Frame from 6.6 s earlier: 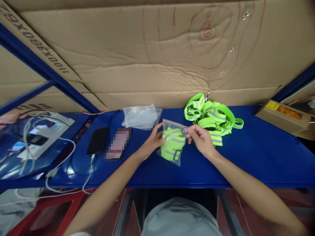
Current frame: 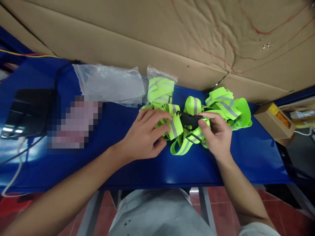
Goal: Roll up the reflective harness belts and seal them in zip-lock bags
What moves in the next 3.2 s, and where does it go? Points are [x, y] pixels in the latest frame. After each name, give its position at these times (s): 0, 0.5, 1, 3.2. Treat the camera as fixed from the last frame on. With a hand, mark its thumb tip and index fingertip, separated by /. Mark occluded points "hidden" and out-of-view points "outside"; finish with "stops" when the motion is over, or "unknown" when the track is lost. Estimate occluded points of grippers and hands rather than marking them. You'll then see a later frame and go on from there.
neon green reflective harness belt: [182, 125] [182, 125] [177, 131] outside
left hand: [163, 134]/[171, 133] [159, 126]/[161, 118] [174, 135]/[177, 127] unknown
right hand: [199, 122]/[198, 116] [208, 124]/[210, 118] [186, 134]/[186, 127] outside/[312, 172]

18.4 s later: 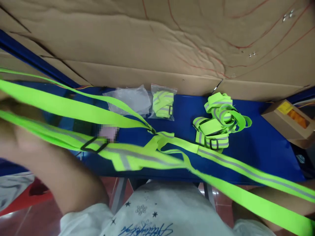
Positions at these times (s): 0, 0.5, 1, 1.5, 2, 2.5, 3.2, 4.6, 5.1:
neon green reflective harness belt: hidden [169, 151] [175, 143] [178, 145] [178, 147] [183, 150] [190, 126] [183, 118] [172, 114]

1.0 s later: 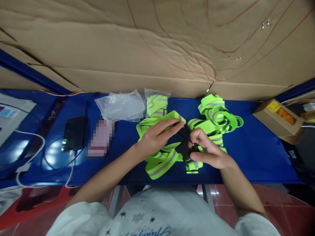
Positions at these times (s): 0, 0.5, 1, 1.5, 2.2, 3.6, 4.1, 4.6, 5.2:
neon green reflective harness belt: [168, 147] [172, 149] [172, 151] [175, 154] [179, 131] [172, 124] [161, 120] [164, 121] [167, 118]
left hand: [171, 130]/[184, 125] [174, 137]/[187, 131] [176, 145]/[189, 141] [172, 128]/[183, 120] [167, 121]/[189, 105] unknown
right hand: [191, 156]/[194, 146] [196, 159]/[198, 145] [193, 158]/[192, 141] [189, 149]/[191, 113] unknown

